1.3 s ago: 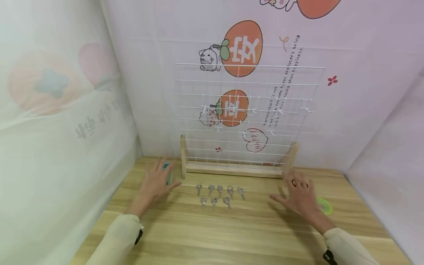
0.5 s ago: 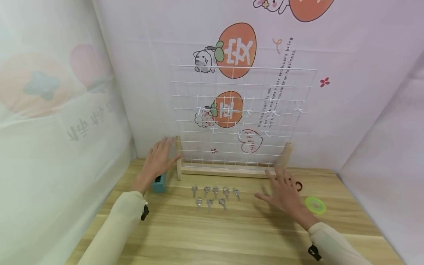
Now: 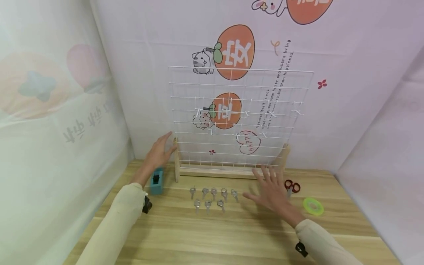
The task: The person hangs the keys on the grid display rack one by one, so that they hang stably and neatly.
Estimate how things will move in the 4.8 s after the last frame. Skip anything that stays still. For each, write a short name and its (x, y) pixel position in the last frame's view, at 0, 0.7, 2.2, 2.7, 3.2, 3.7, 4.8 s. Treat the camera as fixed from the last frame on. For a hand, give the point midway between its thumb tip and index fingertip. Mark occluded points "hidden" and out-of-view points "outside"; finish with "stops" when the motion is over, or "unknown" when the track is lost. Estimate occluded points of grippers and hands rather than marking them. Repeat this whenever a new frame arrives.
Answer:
silver key with ring: (192, 193) (192, 193) (192, 193) (192, 193) (195, 190) (195, 184) (195, 136)
right hand: (253, 182) (235, 178) (202, 184) (197, 188) (199, 184) (200, 176) (203, 129)

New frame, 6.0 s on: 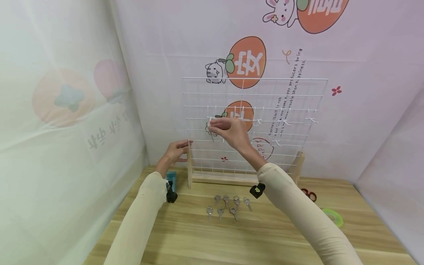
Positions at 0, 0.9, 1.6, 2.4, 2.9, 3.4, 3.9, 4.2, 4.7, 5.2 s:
silver key with ring: (217, 199) (217, 199) (217, 199) (217, 199) (218, 201) (219, 195) (223, 182) (228, 174) (234, 153) (242, 134)
right hand: (214, 126) (224, 157) (224, 178) (220, 197) (221, 199) (222, 190) (227, 176) (230, 167) (238, 145) (247, 124)

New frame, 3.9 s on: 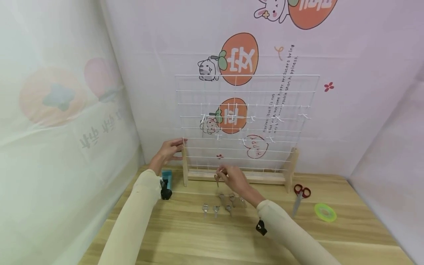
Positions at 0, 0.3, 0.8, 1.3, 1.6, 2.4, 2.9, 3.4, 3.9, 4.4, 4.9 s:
silver key with ring: (217, 180) (221, 172) (227, 151) (234, 131) (233, 127) stops
right hand: (221, 173) (224, 165) (232, 142) (240, 122) (238, 118) (237, 123) (238, 133) (236, 155) (232, 177) (228, 188) (225, 192)

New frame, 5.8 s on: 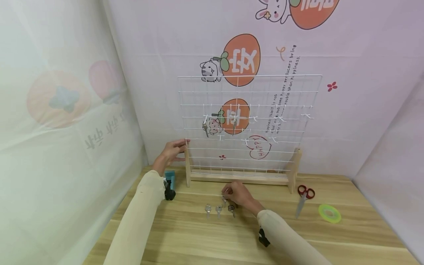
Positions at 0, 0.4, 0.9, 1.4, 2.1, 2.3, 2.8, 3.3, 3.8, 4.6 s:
silver key with ring: (224, 199) (224, 194) (226, 189) (230, 178) (249, 154) (253, 143) (256, 129) stops
right hand: (227, 195) (228, 189) (230, 184) (235, 172) (254, 146) (260, 135) (262, 122) (263, 124) (258, 146) (246, 186)

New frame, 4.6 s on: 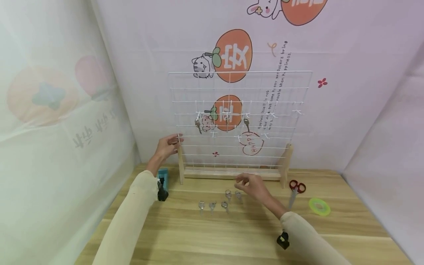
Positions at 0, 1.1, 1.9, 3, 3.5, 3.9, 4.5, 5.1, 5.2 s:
silver key with ring: (228, 194) (228, 194) (233, 192) (255, 160) (268, 138) (276, 126) (271, 124) stops
right hand: (239, 183) (233, 191) (236, 185) (260, 154) (274, 131) (284, 118) (284, 116) (277, 128) (274, 132)

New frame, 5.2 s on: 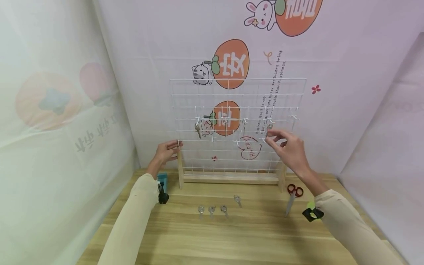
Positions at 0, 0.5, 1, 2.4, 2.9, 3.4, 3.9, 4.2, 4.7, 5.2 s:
silver key with ring: (238, 199) (238, 199) (238, 199) (238, 199) (242, 202) (248, 194) (262, 180) (274, 171) (293, 138) (296, 127)
right hand: (271, 136) (253, 160) (244, 182) (241, 198) (246, 197) (252, 187) (267, 173) (279, 164) (302, 131) (305, 119)

